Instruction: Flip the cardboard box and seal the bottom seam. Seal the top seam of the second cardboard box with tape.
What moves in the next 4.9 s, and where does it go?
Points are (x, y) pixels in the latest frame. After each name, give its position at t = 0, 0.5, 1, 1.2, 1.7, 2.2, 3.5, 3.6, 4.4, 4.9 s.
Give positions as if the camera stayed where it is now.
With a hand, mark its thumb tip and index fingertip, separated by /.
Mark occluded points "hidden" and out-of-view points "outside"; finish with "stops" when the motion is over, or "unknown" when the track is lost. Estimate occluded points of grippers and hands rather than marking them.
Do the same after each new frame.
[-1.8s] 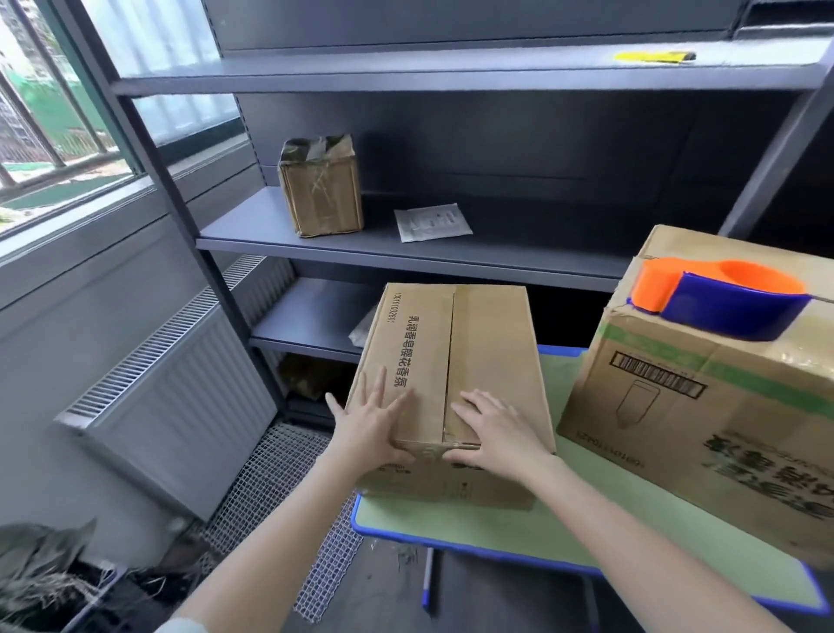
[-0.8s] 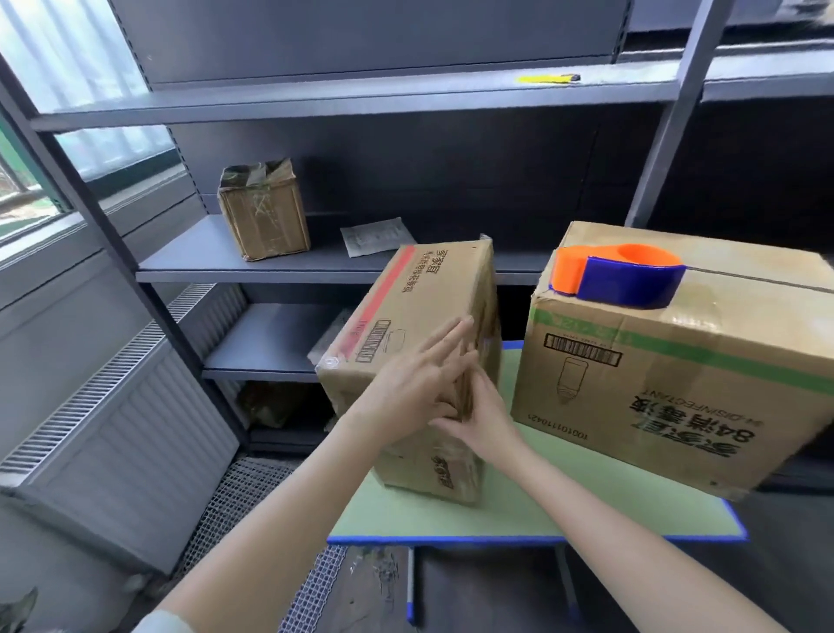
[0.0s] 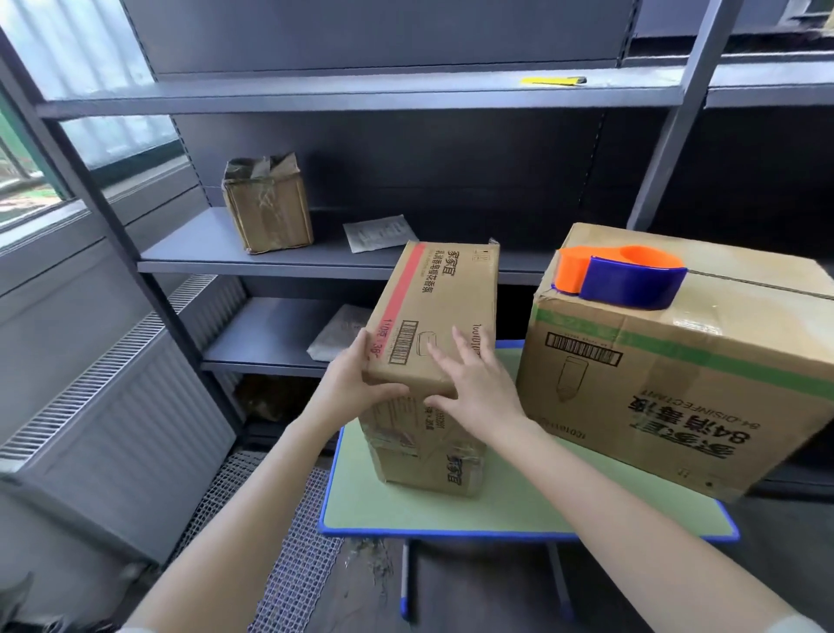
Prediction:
smaller cardboard box with red stripe: (430, 355) (383, 358) (411, 374) (413, 373) (411, 373) (414, 378) (405, 382) (398, 379) (389, 366) (388, 367)
left hand: (410, 387)/(367, 323) (426, 384)/(415, 323) (473, 435)/(480, 436) (462, 425)/(477, 416) (404, 438)/(400, 421) (347, 421)/(356, 387) (310, 416)/(309, 388) (303, 408)/(298, 384) (311, 389)/(297, 389) (405, 385)/(404, 379)
right hand: (422, 396)/(429, 333) (434, 416)/(455, 341) (493, 451)/(498, 391) (472, 433)/(494, 387) (436, 425)/(421, 400) (470, 436)/(444, 402) (484, 435)/(475, 397) (456, 444)/(458, 402) (450, 414)/(450, 385) (477, 388)/(471, 365)

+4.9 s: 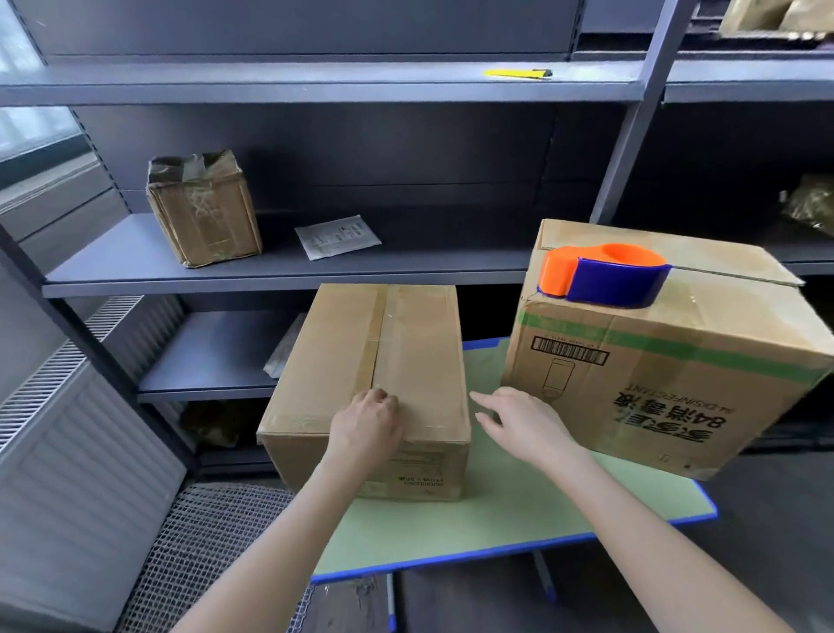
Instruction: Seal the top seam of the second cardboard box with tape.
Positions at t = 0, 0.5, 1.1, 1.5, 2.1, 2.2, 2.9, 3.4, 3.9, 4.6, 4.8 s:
large cardboard box with green stripe: (658, 350) (658, 350) (657, 344) (651, 337) (660, 346) (660, 346) (636, 350) (640, 349) stops
orange and blue tape dispenser: (605, 275) (612, 269) (642, 254) (632, 283) (632, 283) (632, 283) (632, 283) (632, 283) (620, 274) (610, 252) (590, 247)
left hand: (395, 409)/(392, 400) (561, 303)/(553, 280) (574, 294)/(548, 277) (582, 287)/(551, 269) (593, 327)/(548, 309) (592, 324)/(549, 309) (532, 293)/(521, 277) (533, 291)/(516, 277) (540, 274)/(564, 255) (572, 235)/(571, 240) (564, 233)/(564, 239)
right hand: (475, 404)/(464, 379) (600, 298)/(580, 279) (651, 273)/(655, 234) (687, 277)/(701, 244) (721, 358)/(678, 294) (715, 356)/(676, 293) (747, 279)/(743, 267) (745, 282)/(744, 260) (620, 284)/(621, 255) (643, 258)/(624, 209) (636, 264)/(617, 208)

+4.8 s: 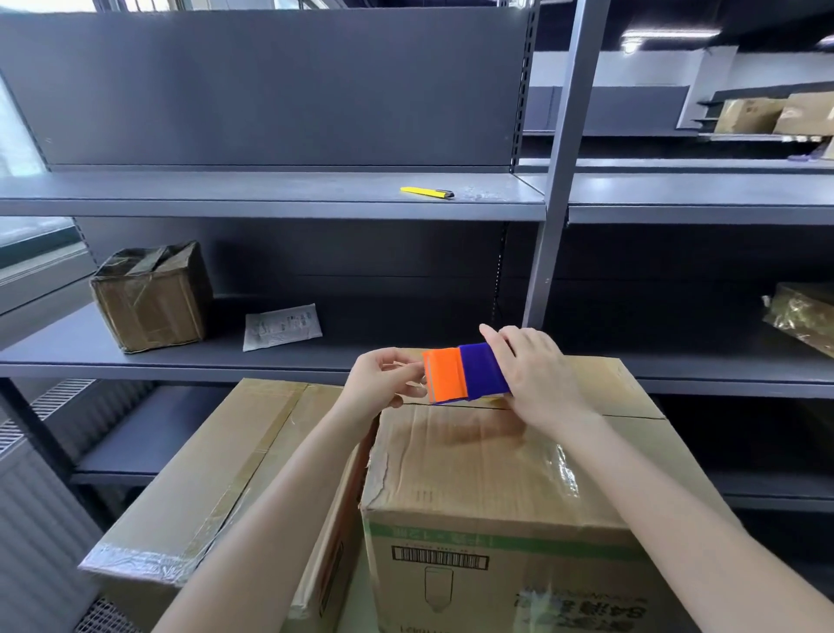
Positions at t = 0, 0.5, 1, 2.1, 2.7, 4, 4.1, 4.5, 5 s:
orange and blue tape dispenser: (474, 372) (462, 363) (463, 338) (524, 388) (523, 388) (522, 389) (521, 389) (609, 388) (615, 392)
left hand: (423, 363)/(422, 370) (386, 358)/(384, 367) (380, 340)/(381, 351) (361, 408)/(360, 417) (377, 398)/(390, 395) (504, 444)/(468, 382) (501, 442)/(468, 380) (506, 443)/(465, 381) (598, 437)/(542, 379)
right hand: (520, 396)/(494, 335) (469, 358)/(427, 308) (475, 318)/(430, 276) (529, 374)/(492, 330) (527, 375)/(490, 332) (525, 372)/(487, 334) (524, 378)/(488, 337) (622, 364)/(563, 341) (630, 367)/(578, 343)

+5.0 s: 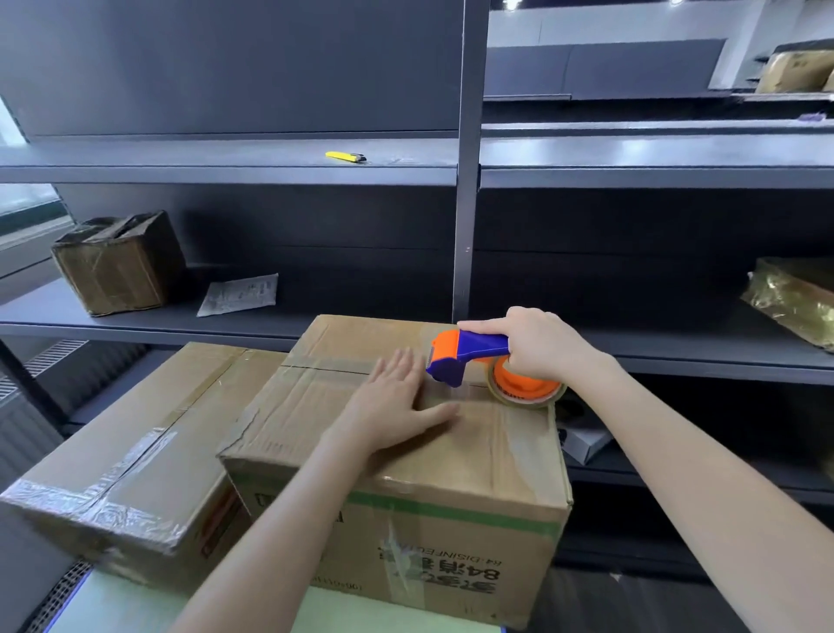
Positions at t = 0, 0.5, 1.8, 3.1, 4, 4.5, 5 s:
large cardboard box with green stripe: (404, 459) (399, 454) (380, 432) (378, 436) (372, 443) stops
orange and blue tape dispenser: (490, 362) (508, 369) (600, 394) (579, 412) (579, 342) (465, 348) (464, 363)
left hand: (458, 404)/(426, 347) (470, 415)/(437, 354) (528, 424)/(501, 356) (532, 429)/(520, 366) (527, 402)/(547, 384) (376, 361)/(384, 355) (311, 363)/(315, 342)
right hand: (502, 337)/(452, 310) (510, 340)/(460, 316) (619, 372)/(563, 333) (574, 377)/(536, 368) (573, 343)/(586, 292) (450, 390)/(463, 336) (342, 413)/(365, 360)

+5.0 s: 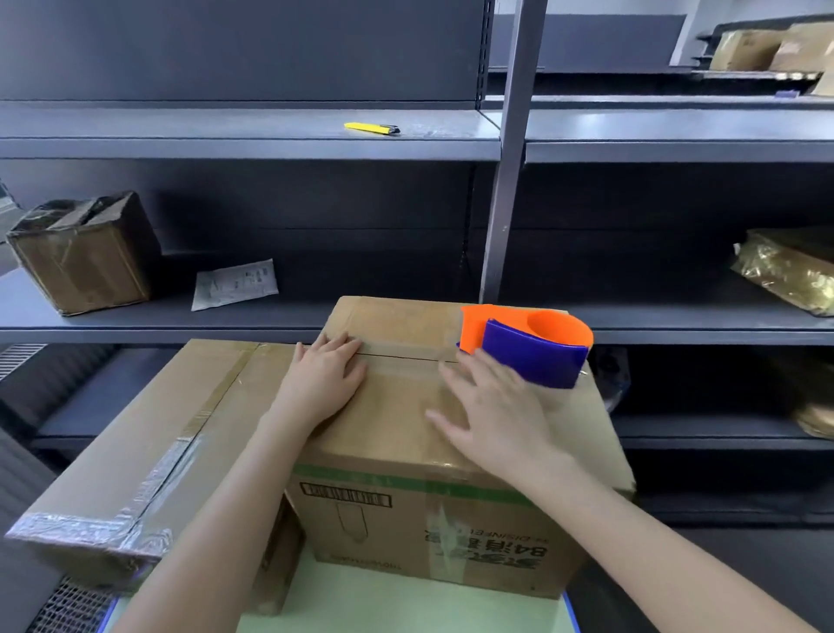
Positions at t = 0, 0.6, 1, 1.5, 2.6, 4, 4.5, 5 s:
large cardboard box with green stripe: (453, 441) (465, 454) (497, 497) (507, 500) (440, 520) (455, 473) stops
orange and blue tape dispenser: (526, 343) (526, 343) (526, 343) (526, 343) (526, 343) (421, 309) (421, 310) (440, 335)
left hand: (366, 357)/(362, 334) (355, 384)/(354, 354) (380, 457)/(362, 433) (375, 449)/(393, 406) (481, 531)/(428, 459) (389, 351)/(376, 327) (386, 326)/(390, 328) (391, 308)/(386, 315)
right hand: (425, 409)/(437, 351) (413, 500)/(411, 398) (514, 588)/(464, 460) outside/(398, 471) (478, 617)/(455, 475) (455, 328)/(430, 289) (444, 322)/(424, 279) (480, 349)/(474, 336)

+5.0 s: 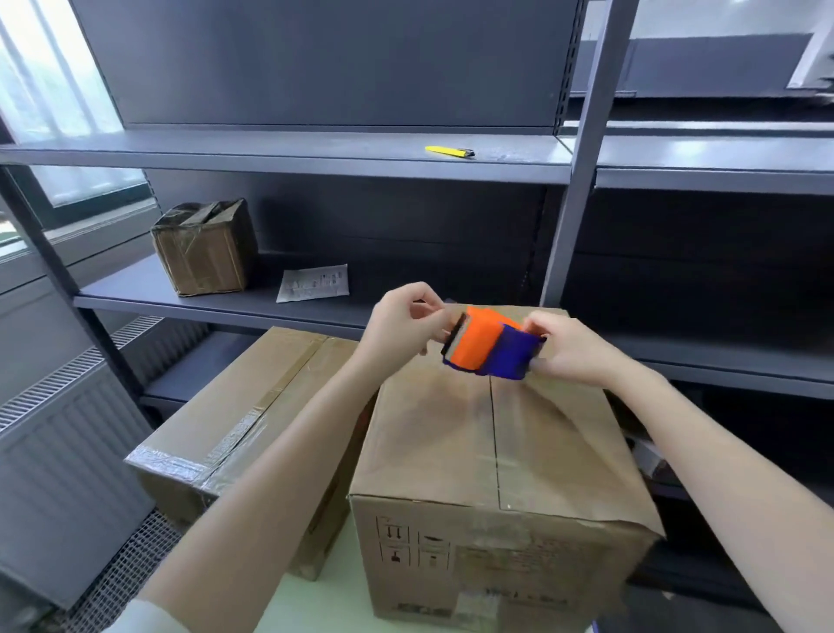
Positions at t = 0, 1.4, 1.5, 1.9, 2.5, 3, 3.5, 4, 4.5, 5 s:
large cardboard box with green stripe: (498, 476) (498, 476) (498, 476) (498, 476) (498, 476) (498, 476) (498, 476) (498, 476) (463, 471) (467, 466)
orange and blue tape dispenser: (493, 345) (503, 434) (496, 446) (573, 469) (596, 498) (593, 496) (595, 497) (601, 495) (540, 497) (650, 512)
left hand: (448, 310)/(443, 316) (416, 398)/(413, 417) (401, 404)/(398, 426) (277, 453)/(266, 474) (310, 470)/(307, 482) (322, 467)/(312, 486) (356, 491)/(357, 513) (436, 522)/(426, 467) (409, 497)/(403, 459) (416, 502)/(406, 454)
right hand: (529, 361)/(524, 347) (509, 408)/(462, 347) (506, 420)/(459, 352) (589, 431)/(502, 389) (605, 450)/(515, 411) (588, 451)/(512, 406) (589, 448)/(512, 407) (602, 452)/(520, 407) (540, 437)/(467, 407) (654, 467)/(569, 423)

